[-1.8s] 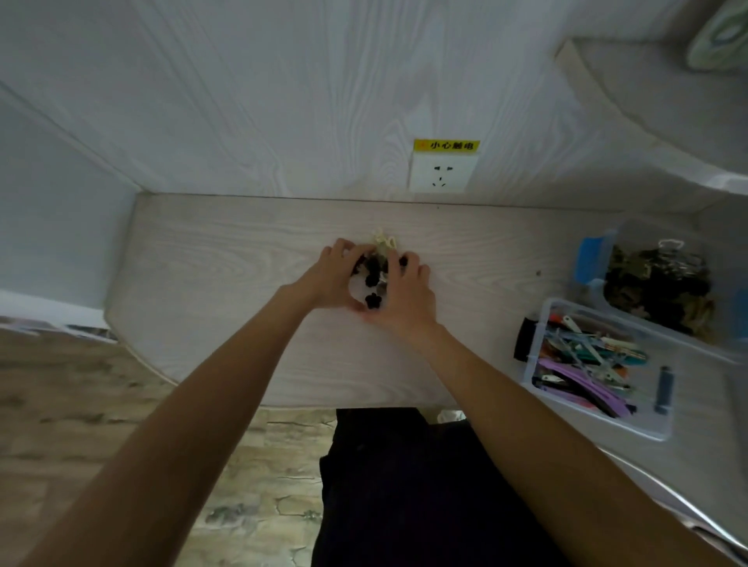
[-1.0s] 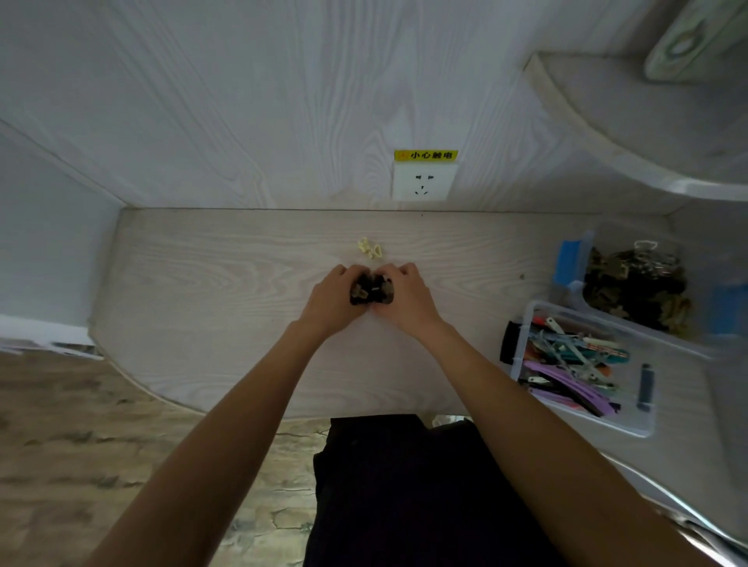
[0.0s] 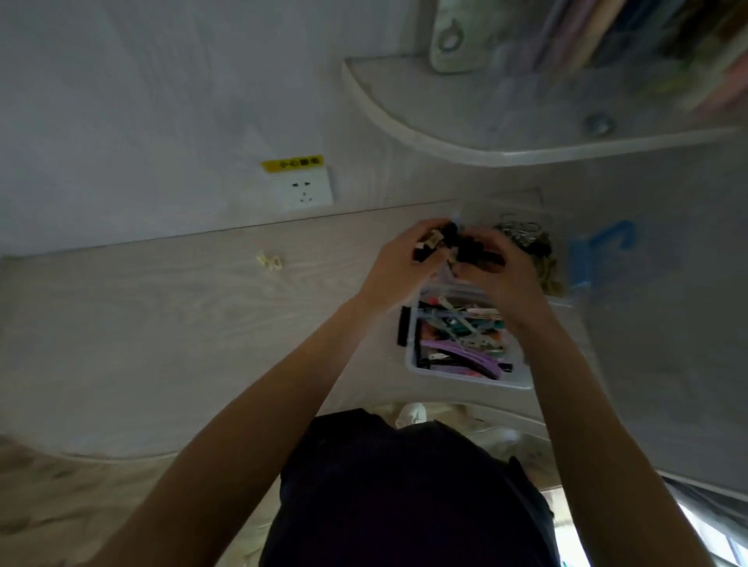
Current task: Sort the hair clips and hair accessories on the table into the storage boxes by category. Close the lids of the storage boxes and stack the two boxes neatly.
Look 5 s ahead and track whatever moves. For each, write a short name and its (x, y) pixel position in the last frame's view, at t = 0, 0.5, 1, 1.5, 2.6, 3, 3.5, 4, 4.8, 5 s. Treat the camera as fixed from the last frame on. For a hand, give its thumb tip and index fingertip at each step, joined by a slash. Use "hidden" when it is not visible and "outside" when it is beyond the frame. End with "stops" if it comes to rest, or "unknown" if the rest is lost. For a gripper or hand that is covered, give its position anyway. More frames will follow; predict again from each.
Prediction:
bunch of small dark hair clips: (456, 247) (494, 257) hidden hidden hidden hidden hidden hidden hidden hidden
small cream hair clip: (264, 260) (264, 260) (264, 260) (297, 264) hidden hidden hidden hidden hidden hidden
small cream hair clip: (276, 263) (276, 263) (276, 263) (337, 275) hidden hidden hidden hidden hidden hidden
clear storage box with blue latches: (524, 251) (524, 251) (524, 251) (524, 251) (524, 251) (524, 251) (524, 251) (487, 250) (487, 260) (483, 259)
clear lid with blue handle: (605, 248) (605, 248) (605, 248) (605, 248) (605, 248) (605, 248) (605, 248) (574, 239) (488, 245) (487, 244)
left hand: (444, 249)/(448, 223) (469, 267)/(487, 245) (257, 277)/(253, 245) (307, 268)/(298, 257) (494, 246)/(495, 214) (476, 264)/(484, 240) (461, 255)/(451, 232) (438, 261)/(426, 238) (443, 257)/(430, 236) (442, 257)/(423, 222)
right hand: (453, 264)/(461, 235) (518, 260)/(512, 239) (291, 281)/(287, 255) (335, 280)/(333, 266) (506, 278)/(503, 256) (526, 269)/(521, 262) (667, 292)/(678, 266) (577, 275)/(585, 251) (570, 273)/(569, 256) (573, 264)/(568, 247)

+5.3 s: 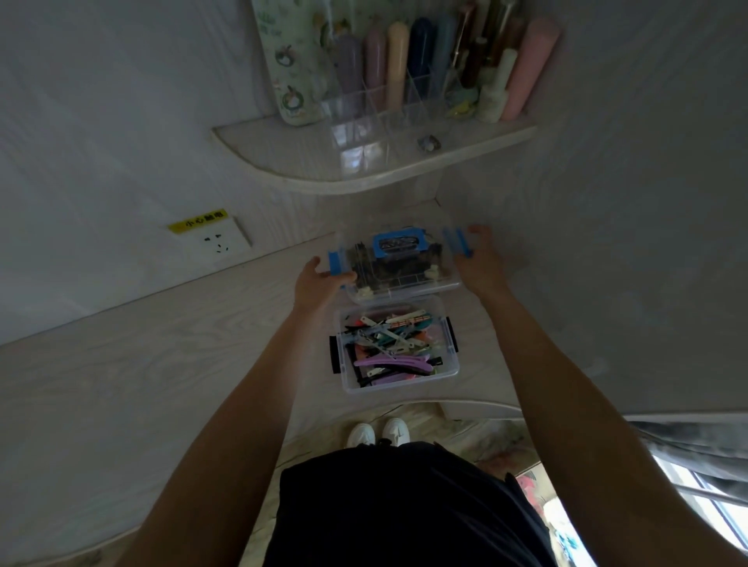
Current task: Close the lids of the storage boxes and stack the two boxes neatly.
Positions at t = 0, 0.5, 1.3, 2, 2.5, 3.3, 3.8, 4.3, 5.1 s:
clear lid with blue handle: (399, 250) (388, 238) (388, 238) (388, 238) (388, 238) (388, 238) (388, 238) (388, 238) hidden
clear storage box with black latches: (395, 347) (395, 347) (401, 348) (394, 351) (396, 352) (393, 352) (396, 352) (406, 341) (392, 236)
clear lid with bear sticker: hidden hidden hidden (395, 338) (394, 341) (392, 343) (395, 343) (405, 323) (391, 215)
left hand: (356, 274)/(326, 259) (345, 258)/(327, 244) (428, 352)/(415, 306) (343, 363)/(329, 342) (350, 360)/(337, 342) (354, 359)/(323, 342) (356, 350)/(339, 346) (339, 337)/(328, 311) (326, 252)/(320, 244)
right hand: (458, 255)/(467, 232) (427, 254)/(434, 229) (546, 351)/(563, 309) (407, 369)/(398, 357) (438, 339)/(439, 322) (449, 346)/(442, 321) (454, 344)/(454, 338) (470, 348)/(476, 317) (453, 244)/(459, 229)

